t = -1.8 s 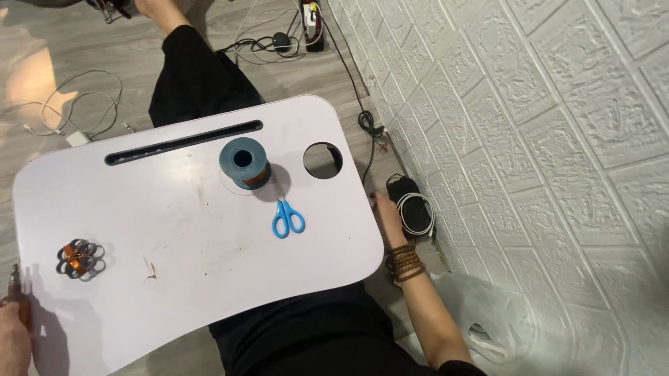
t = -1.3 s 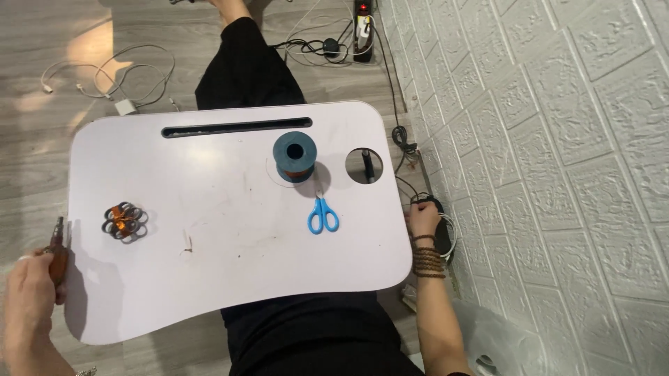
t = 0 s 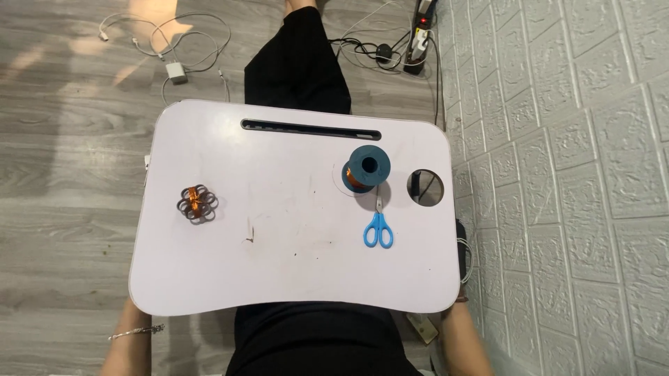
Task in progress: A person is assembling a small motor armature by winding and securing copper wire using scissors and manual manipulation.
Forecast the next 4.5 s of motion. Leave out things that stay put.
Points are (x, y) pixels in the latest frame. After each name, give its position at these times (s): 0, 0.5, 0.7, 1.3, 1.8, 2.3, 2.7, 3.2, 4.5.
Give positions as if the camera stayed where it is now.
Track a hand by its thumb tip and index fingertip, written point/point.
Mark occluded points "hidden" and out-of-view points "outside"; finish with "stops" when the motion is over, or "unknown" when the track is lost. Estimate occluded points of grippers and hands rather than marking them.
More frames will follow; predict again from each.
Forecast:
copper-wound motor armature: hidden (164, 169) (373, 177) (369, 182) (388, 218) (361, 235) (357, 235) (364, 236) (378, 231)
left hand: (144, 224)/(136, 229) (143, 153)/(168, 143) (345, 149)/(389, 152) (325, 171)/(376, 152) (357, 210)/(375, 184) (322, 267)/(336, 213) (325, 264)/(339, 214) (330, 256)/(338, 228) (339, 243)/(331, 225)
right hand: (436, 230)/(435, 225) (478, 207)/(474, 178) (391, 197)/(401, 155) (367, 205)/(376, 151) (363, 244)/(365, 187) (361, 265)/(353, 214) (358, 266)/(361, 212) (367, 258)/(364, 206) (386, 260)/(382, 194)

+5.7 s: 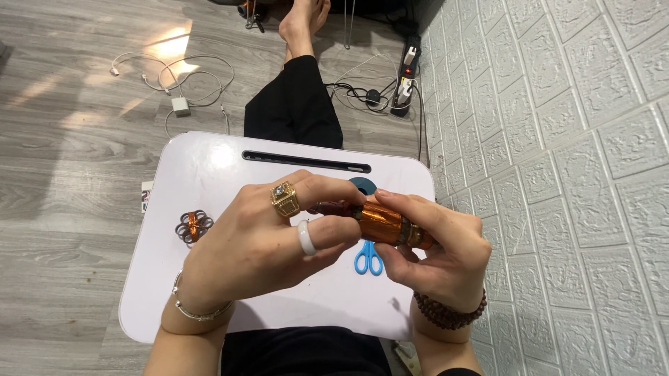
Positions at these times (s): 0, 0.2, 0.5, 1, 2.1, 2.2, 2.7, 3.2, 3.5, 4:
copper-wound motor armature: (379, 223) (380, 224) (374, 223) (367, 226) (364, 226) (365, 225) (362, 224) (364, 224) (368, 224) (370, 212)
left hand: (356, 237)/(355, 233) (355, 238)/(352, 235) (359, 236)/(348, 230) (356, 248)/(361, 194) (354, 250)/(360, 203) (354, 251)/(360, 202) (348, 241)/(355, 204) (343, 230)/(340, 204) (345, 242)/(350, 201) (354, 219)/(363, 203)
right hand: (371, 249)/(385, 195) (371, 248)/(384, 194) (364, 249)/(380, 194) (361, 253)/(389, 197) (361, 256)/(379, 203) (361, 255)/(380, 203) (356, 248)/(381, 199) (358, 252)/(379, 201) (363, 264)/(381, 202) (400, 241)/(393, 190)

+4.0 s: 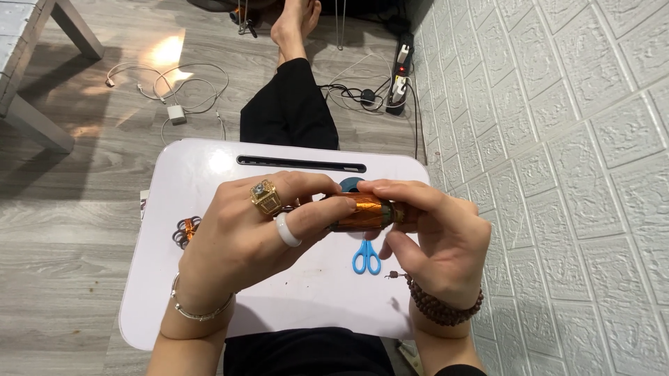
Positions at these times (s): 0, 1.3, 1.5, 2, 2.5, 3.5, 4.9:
left hand: (344, 220)/(350, 204) (347, 218)/(352, 201) (346, 236)/(351, 199) (343, 243)/(347, 204) (342, 247)/(348, 203) (345, 243)/(346, 211) (330, 225)/(341, 183)
right hand: (391, 241)/(382, 190) (392, 230)/(378, 188) (392, 237)/(372, 190) (388, 242)/(370, 196) (390, 243)/(370, 198) (390, 236)/(376, 200) (357, 239)/(371, 193)

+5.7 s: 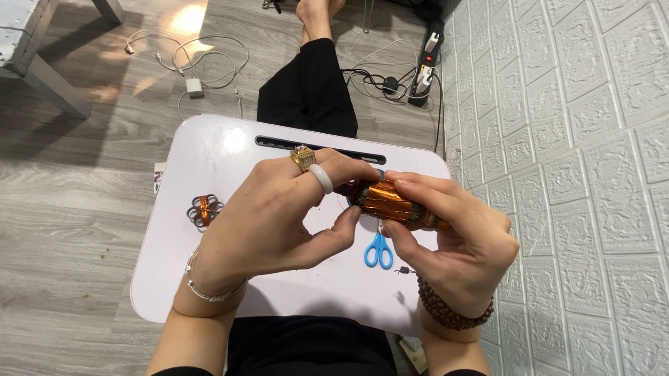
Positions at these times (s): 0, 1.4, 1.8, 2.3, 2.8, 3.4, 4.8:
copper-wound motor armature: (386, 203) (381, 196) (394, 200) (404, 203) (403, 209) (400, 201) (380, 207)
left hand: (355, 217)/(374, 178) (349, 212)/(368, 167) (350, 212)/(379, 172) (365, 235)/(388, 191) (368, 236)/(382, 216) (378, 237)/(386, 193) (356, 204)/(368, 179)
right hand: (380, 230)/(401, 186) (375, 222)/(391, 176) (391, 226)/(409, 178) (408, 228)/(421, 179) (410, 226)/(419, 183) (423, 203)/(413, 171) (394, 238)/(387, 177)

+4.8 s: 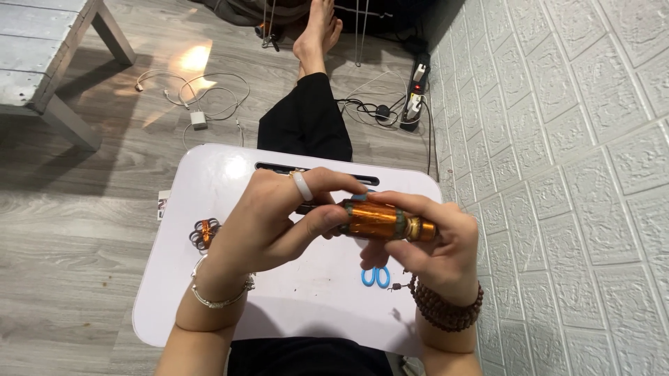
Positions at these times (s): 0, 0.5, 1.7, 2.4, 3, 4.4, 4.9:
left hand: (349, 217)/(360, 195) (330, 239)/(348, 201) (351, 259)/(363, 202) (355, 257)/(362, 208) (354, 263)/(366, 212) (355, 242)/(378, 198) (354, 250)/(361, 198)
right hand: (386, 249)/(378, 194) (394, 234)/(372, 199) (389, 248)/(386, 196) (366, 257)/(378, 204) (366, 260)/(377, 206) (404, 232)/(387, 188) (396, 237)/(387, 196)

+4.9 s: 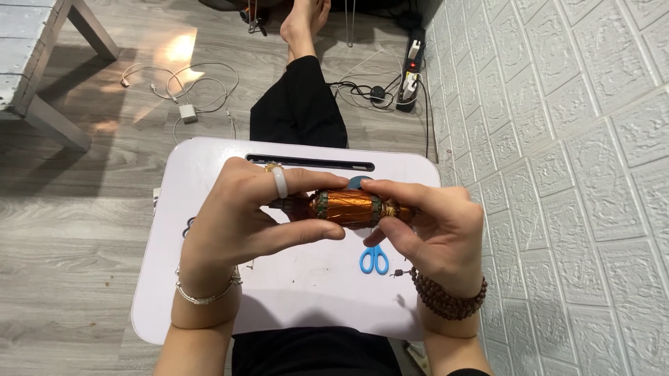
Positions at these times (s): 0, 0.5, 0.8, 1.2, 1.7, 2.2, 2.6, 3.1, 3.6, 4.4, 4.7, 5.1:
left hand: (339, 243)/(342, 188) (339, 256)/(352, 194) (342, 259)/(351, 197) (338, 264)/(349, 197) (341, 245)/(348, 194) (330, 259)/(342, 196) (327, 213)/(341, 184) (334, 225)/(348, 188) (317, 198)/(350, 184) (335, 254)/(361, 187) (336, 259)/(357, 194) (337, 255)/(358, 196)
right hand: (383, 226)/(372, 184) (396, 220)/(382, 186) (396, 218)/(380, 189) (376, 247)/(374, 193) (392, 222)/(374, 182) (369, 251)/(365, 191) (381, 245)/(371, 207) (403, 223)/(381, 225) (405, 219)/(378, 224) (397, 234)/(383, 193) (403, 247)/(381, 205) (403, 253)/(378, 209)

